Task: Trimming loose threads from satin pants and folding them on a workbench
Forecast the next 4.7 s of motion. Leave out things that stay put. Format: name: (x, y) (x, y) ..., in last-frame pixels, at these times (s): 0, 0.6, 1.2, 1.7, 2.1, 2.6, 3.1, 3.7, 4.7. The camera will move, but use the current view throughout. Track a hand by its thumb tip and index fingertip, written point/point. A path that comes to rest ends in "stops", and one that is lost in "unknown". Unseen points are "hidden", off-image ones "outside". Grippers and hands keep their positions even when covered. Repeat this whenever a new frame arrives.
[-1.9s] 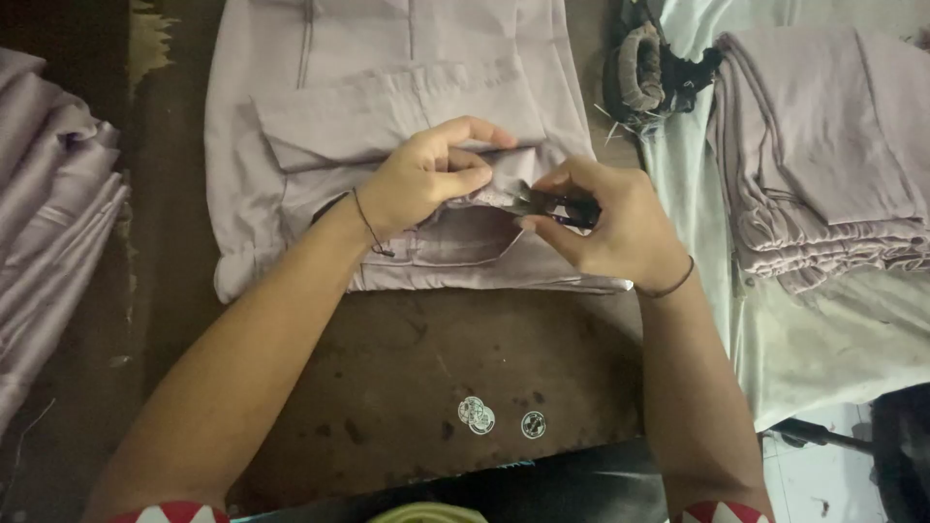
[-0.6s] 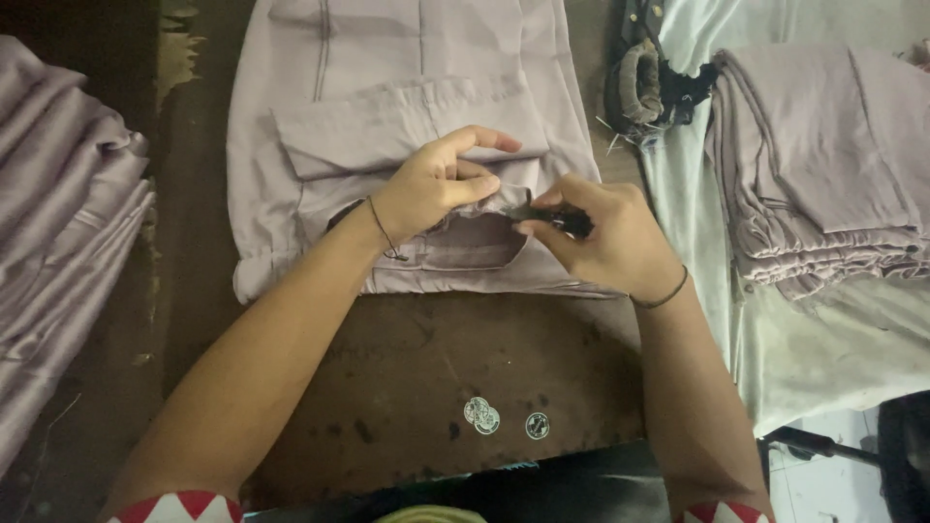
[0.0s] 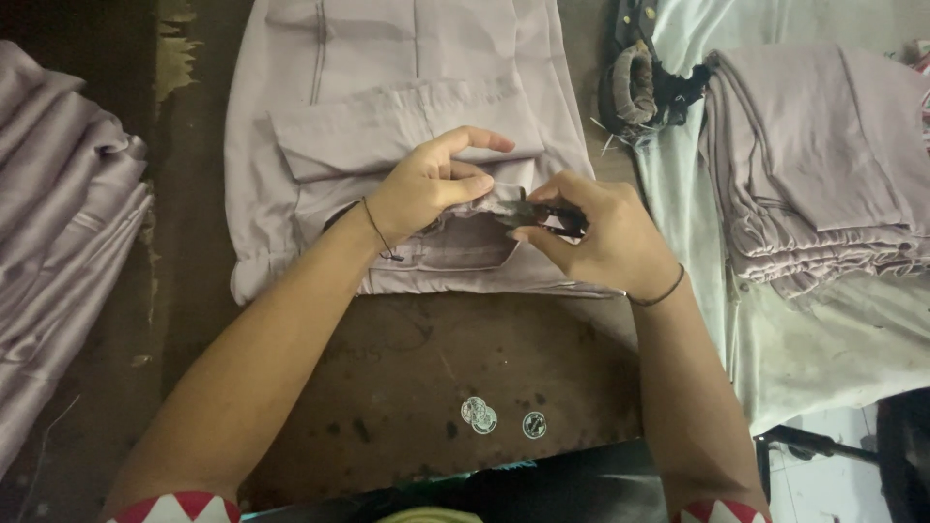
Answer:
black thread snips: (545, 216) (553, 216) (573, 191) (583, 178) (569, 180) (537, 211) (528, 208) (522, 208) (513, 211)
left hand: (485, 184)/(507, 144) (489, 187)/(509, 146) (500, 196)/(512, 160) (499, 207)/(502, 194) (496, 197)/(499, 161) (484, 175)/(494, 149) (481, 173)/(492, 146) (483, 174)/(493, 148) (485, 179)/(496, 153)
right hand: (521, 235)/(526, 206) (525, 227)/(531, 205) (539, 205)/(539, 198) (546, 190)/(551, 191) (542, 188)/(549, 170) (518, 225)/(522, 193) (519, 215)/(518, 201) (520, 213)/(515, 198) (511, 215)/(507, 206)

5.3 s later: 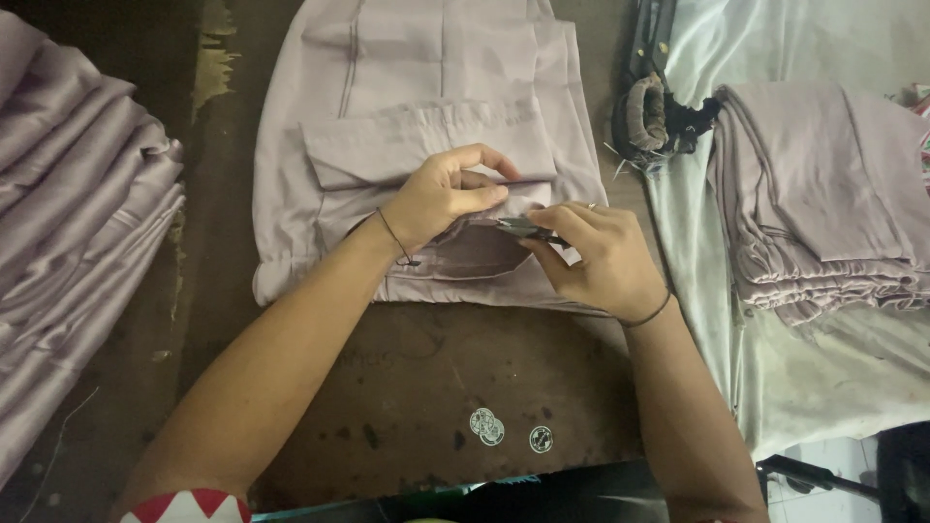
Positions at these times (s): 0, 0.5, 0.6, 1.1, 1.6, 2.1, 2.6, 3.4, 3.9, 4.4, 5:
mauve satin pants: (434, 166) (432, 165) (432, 167) (440, 165) (445, 163) (449, 160) (437, 158) (439, 167) (438, 152) stops
black thread snips: (532, 230) (582, 203) (592, 202) (573, 198) (565, 196) (575, 199) (565, 196) (631, 162) (562, 196) (569, 194) (571, 198)
left hand: (506, 196)/(518, 171) (503, 194)/(515, 170) (505, 193)/(515, 171) (380, 133)/(380, 137) (326, 220)/(312, 208) (296, 188)/(292, 183) (313, 211)/(311, 198) (254, 444)/(286, 409) (484, 165)/(479, 149) (468, 129)/(472, 128) (301, 152)/(306, 164)
right hand: (530, 237)/(528, 223) (547, 206)/(564, 176) (537, 216)/(559, 173) (535, 208)/(551, 219) (535, 217)/(548, 208) (546, 211)/(559, 206) (562, 222)/(555, 215) (646, 137)/(635, 126) (551, 205)/(539, 169) (556, 201)/(536, 172) (557, 201)/(537, 171)

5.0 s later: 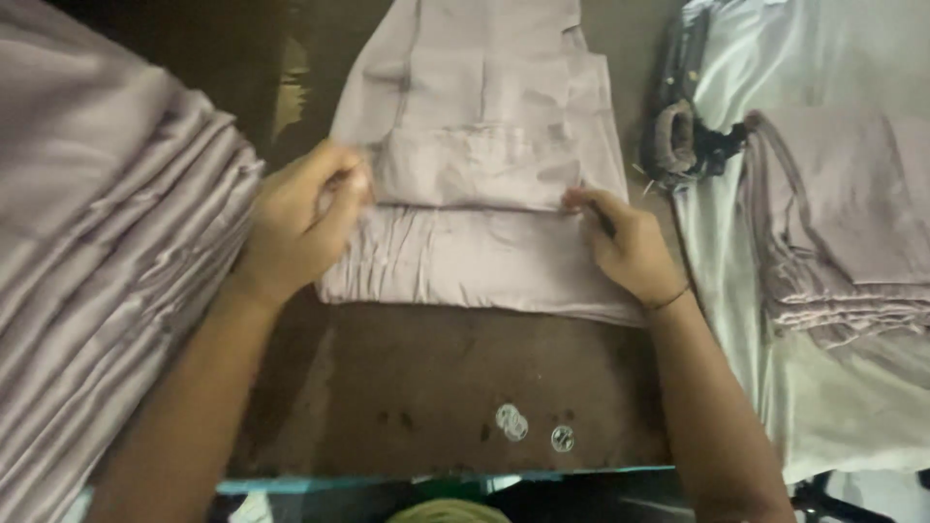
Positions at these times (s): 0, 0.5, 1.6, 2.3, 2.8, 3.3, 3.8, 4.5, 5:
mauve satin pants: (480, 171) (472, 199) (462, 188) (441, 187) (432, 184) (433, 183) (436, 185) stops
black thread snips: (600, 216) (578, 263) (571, 293) (425, 260) (423, 257) (401, 254) (393, 252) stops
left hand: (367, 175)/(369, 185) (324, 316)/(320, 292) (355, 265)/(374, 248) (365, 262)/(362, 257) (351, 245)/(355, 240) (354, 241)/(358, 238) stops
right hand: (587, 219)/(569, 191) (544, 296)/(540, 270) (556, 327)/(570, 310) (398, 273)/(395, 250) (397, 271)/(390, 234) (376, 260)/(378, 243) (366, 258)/(370, 244) (369, 266)/(371, 247) (364, 272)/(366, 248)

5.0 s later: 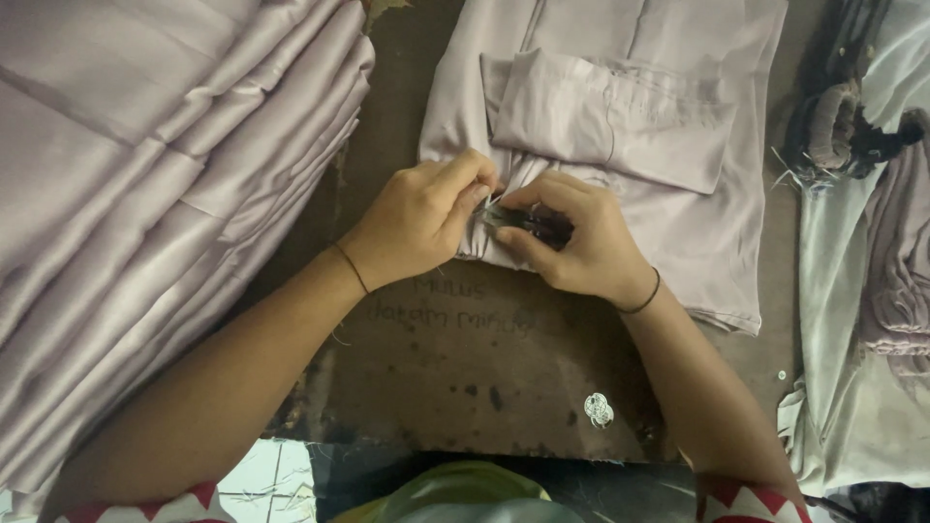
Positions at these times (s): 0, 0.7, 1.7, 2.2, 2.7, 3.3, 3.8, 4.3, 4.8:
mauve satin pants: (602, 141) (607, 141) (659, 174) (635, 202) (639, 152) (637, 159) (639, 162) (619, 166) (629, 169)
black thread snips: (529, 219) (543, 216) (781, 326) (761, 374) (848, 239) (792, 228) (746, 233) (735, 215) (703, 224)
left hand: (489, 187)/(494, 189) (484, 185)/(490, 187) (456, 312)/(451, 250) (424, 307)/(437, 274) (485, 166)/(473, 147) (668, 239)/(691, 224) (616, 221)/(623, 219) (597, 264)/(618, 237) (615, 222)/(620, 216)
right hand: (496, 235)/(500, 204) (505, 219)/(508, 201) (747, 343)/(753, 304) (730, 380)/(728, 353) (797, 255)/(803, 241) (750, 226)/(748, 199) (715, 227)/(701, 219) (708, 211)/(673, 209) (685, 215)/(666, 183)

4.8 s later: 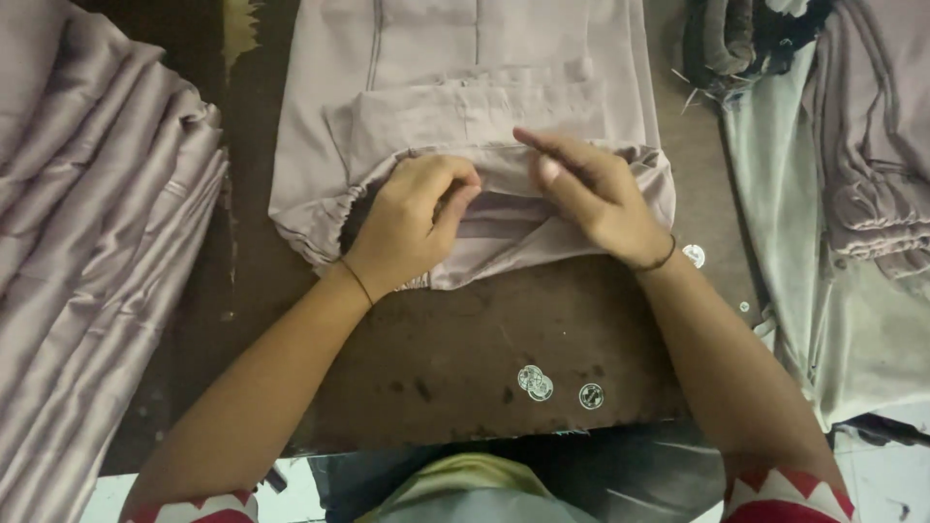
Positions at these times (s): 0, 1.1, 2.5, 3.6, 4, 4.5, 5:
mauve satin pants: (474, 134) (480, 133) (492, 135) (439, 139) (430, 140) (469, 152) (502, 141)
black thread snips: (570, 169) (541, 185) (503, 244) (472, 243) (478, 244) (497, 221) (520, 217)
left hand: (479, 190)/(482, 182) (234, 379)/(194, 420) (439, 225)/(437, 225) (417, 202)/(417, 203) (404, 202)/(405, 204) (164, 485)/(193, 444) (434, 243)/(430, 232)
right hand: (545, 165)/(522, 137) (517, 198)/(520, 176) (483, 257)/(475, 228) (456, 259)/(447, 230) (454, 256)/(448, 240) (482, 234)/(472, 224) (498, 222)/(486, 203)

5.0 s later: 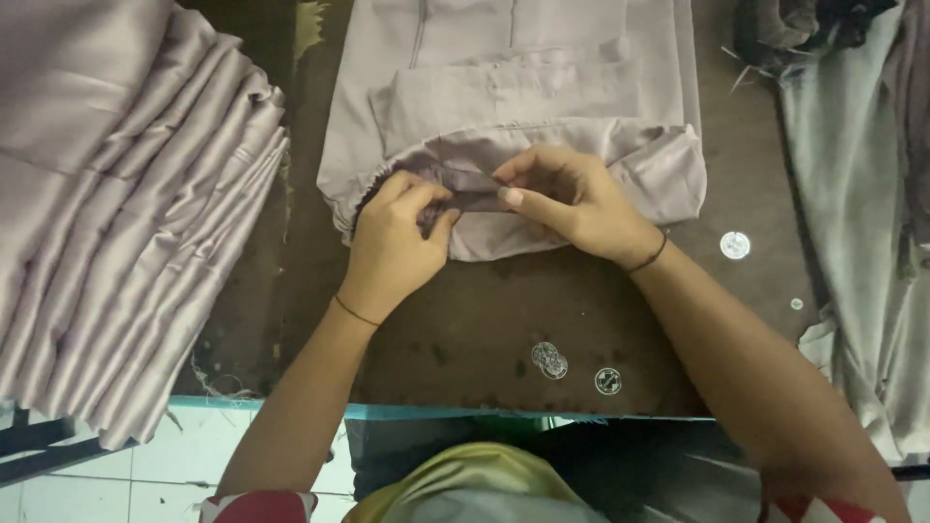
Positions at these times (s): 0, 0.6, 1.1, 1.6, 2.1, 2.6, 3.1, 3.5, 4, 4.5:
mauve satin pants: (514, 113) (492, 112) (473, 119) (468, 117) (478, 117) (471, 116) (483, 116) (504, 117) (527, 124) (527, 124)
black thread snips: (530, 187) (497, 198) (478, 208) (485, 199) (488, 204) (481, 205) (484, 206) (481, 208) (566, 168) (566, 162)
left hand: (452, 215)/(447, 203) (428, 194)/(428, 194) (420, 198)/(423, 195) (438, 213)/(432, 197) (435, 208)/(434, 198) (430, 202)/(433, 202) (431, 203)/(440, 199) (435, 200)/(443, 204) (206, 352)/(223, 415) (302, 248)/(297, 237)
right hand: (508, 191)/(498, 174) (489, 209)/(487, 186) (467, 226)/(462, 198) (485, 213)/(479, 190) (476, 218)/(470, 188) (468, 223)/(461, 192) (473, 216)/(465, 195) (477, 224)/(472, 199) (536, 166)/(533, 156) (542, 165)/(538, 124)

